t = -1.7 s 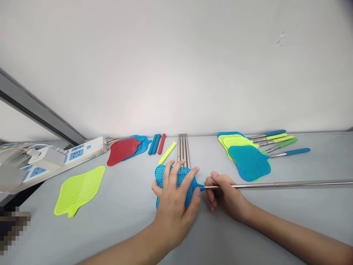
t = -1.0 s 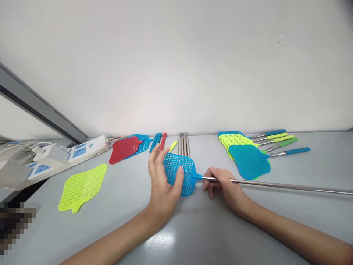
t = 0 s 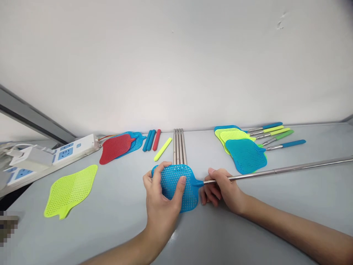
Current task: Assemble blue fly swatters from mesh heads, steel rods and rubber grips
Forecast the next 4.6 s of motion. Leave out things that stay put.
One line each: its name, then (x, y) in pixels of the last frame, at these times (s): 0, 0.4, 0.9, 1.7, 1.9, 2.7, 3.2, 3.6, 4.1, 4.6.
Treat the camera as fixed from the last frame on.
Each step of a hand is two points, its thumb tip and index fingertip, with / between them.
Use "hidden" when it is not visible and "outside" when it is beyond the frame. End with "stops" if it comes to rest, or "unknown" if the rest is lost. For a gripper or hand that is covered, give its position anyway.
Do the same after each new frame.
blue fly swatter with extended steel rod: (178, 188) (179, 186) (172, 174) (151, 159) (151, 158) (148, 156) (140, 157) (138, 169) (138, 179) (137, 180)
left hand: (183, 177)/(169, 165) (183, 174)/(172, 162) (172, 158)/(169, 151) (151, 143)/(149, 137) (151, 143)/(149, 137) (151, 146)/(151, 136) (177, 170)/(184, 161) (183, 178)/(190, 169) (184, 181)/(190, 174) (184, 180)/(188, 173)
right hand: (207, 169)/(221, 197) (207, 167)/(218, 198) (200, 172)/(211, 201) (233, 158)/(219, 184) (234, 155)/(224, 177) (220, 157)/(220, 178) (217, 159)/(218, 182) (216, 160)/(215, 180) stops

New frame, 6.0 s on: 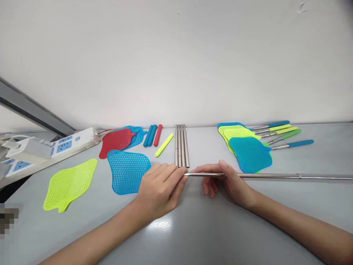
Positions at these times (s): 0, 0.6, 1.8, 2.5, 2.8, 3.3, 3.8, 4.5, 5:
blue fly swatter with extended steel rod: (129, 172) (124, 178) (127, 177) (125, 175) (128, 176) (128, 177) (129, 177) (129, 180) (127, 181)
left hand: (183, 179)/(187, 173) (189, 190)/(204, 175) (186, 185)/(198, 171) (185, 185)/(198, 175) (185, 185)/(205, 174) (185, 185)/(205, 177) (188, 187)/(201, 179) (190, 190)/(207, 177) (187, 190)/(209, 179)
right hand: (221, 159)/(193, 174) (220, 164)/(191, 178) (220, 163)/(196, 172) (222, 173)/(197, 177) (225, 174)/(196, 181) (224, 173)/(193, 180) (222, 175)/(191, 178) (220, 179)/(191, 184) (220, 178)/(190, 179)

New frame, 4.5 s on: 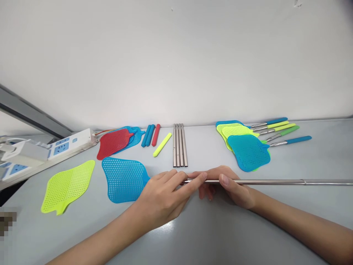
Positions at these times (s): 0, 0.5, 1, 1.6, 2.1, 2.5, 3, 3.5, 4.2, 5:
blue fly swatter with extended steel rod: (125, 180) (123, 181) (121, 181) (115, 183) (114, 185) (113, 195) (109, 196) (106, 206) (111, 220) (124, 220)
left hand: (188, 188)/(205, 176) (186, 189)/(207, 178) (190, 189)/(203, 177) (192, 192)/(206, 179) (191, 192)/(203, 183) (190, 188)/(200, 177) (185, 183)/(183, 188) (183, 191)/(189, 196) (196, 193)/(199, 203) (204, 195)/(205, 205)
right hand: (218, 177)/(189, 183) (217, 177)/(188, 178) (217, 175)/(189, 180) (217, 174)/(187, 179) (215, 176)/(187, 182) (224, 159)/(191, 158) (213, 160)/(193, 149) (214, 166)/(189, 159) (214, 172)/(185, 177) (209, 178)/(184, 172)

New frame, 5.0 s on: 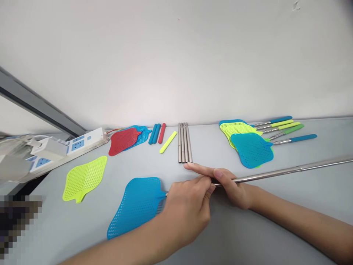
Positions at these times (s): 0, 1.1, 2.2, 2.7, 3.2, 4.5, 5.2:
blue fly swatter with extended steel rod: (137, 205) (132, 197) (125, 195) (121, 200) (123, 204) (130, 207) (148, 188)
left hand: (208, 187)/(209, 197) (197, 169)/(193, 183) (192, 166)/(188, 176) (191, 170)/(186, 182) (194, 172)/(182, 185) (200, 174)/(192, 191) (194, 171)/(190, 181)
right hand: (213, 171)/(189, 165) (225, 142)/(215, 149) (252, 131)/(265, 132) (252, 133)/(267, 139) (252, 136)/(265, 145) (249, 135)/(264, 143) (255, 129)/(269, 129)

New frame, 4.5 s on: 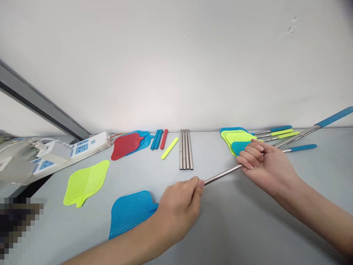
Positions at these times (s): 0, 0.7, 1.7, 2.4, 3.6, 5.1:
blue fly swatter with extended steel rod: (132, 213) (149, 194) (143, 209) (147, 213) (154, 193) (153, 216)
left hand: (202, 182)/(193, 199) (196, 178)/(191, 189) (203, 186)/(191, 204) (208, 194)/(197, 213) (202, 182)/(193, 195) (200, 184)/(188, 198)
right hand: (250, 144)/(264, 153) (256, 138)/(269, 138) (249, 150)/(256, 162) (247, 157)/(253, 173) (245, 148)/(253, 147) (253, 147)/(263, 162)

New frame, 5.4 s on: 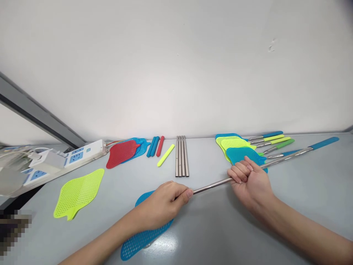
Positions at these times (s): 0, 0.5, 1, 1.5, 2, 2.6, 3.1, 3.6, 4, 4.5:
blue fly swatter with extended steel rod: (145, 225) (146, 228) (150, 222) (149, 210) (145, 206) (144, 204) (144, 207) (147, 205) (144, 187) (146, 187)
left hand: (193, 190)/(180, 206) (196, 195)/(183, 209) (197, 199)/(186, 216) (195, 189)/(183, 202) (193, 186)/(181, 198) (199, 210)/(184, 220) (203, 221)/(189, 230) (201, 219)/(190, 228) (192, 192)/(179, 198) (185, 192)/(178, 199)
right hand: (244, 158)/(253, 172) (241, 161)/(250, 177) (239, 165)/(247, 181) (231, 159)/(233, 164) (217, 175)/(205, 180) (211, 206)/(220, 224) (209, 218)/(227, 227) (205, 214)/(221, 234) (216, 191)/(222, 201) (213, 192)/(226, 201)

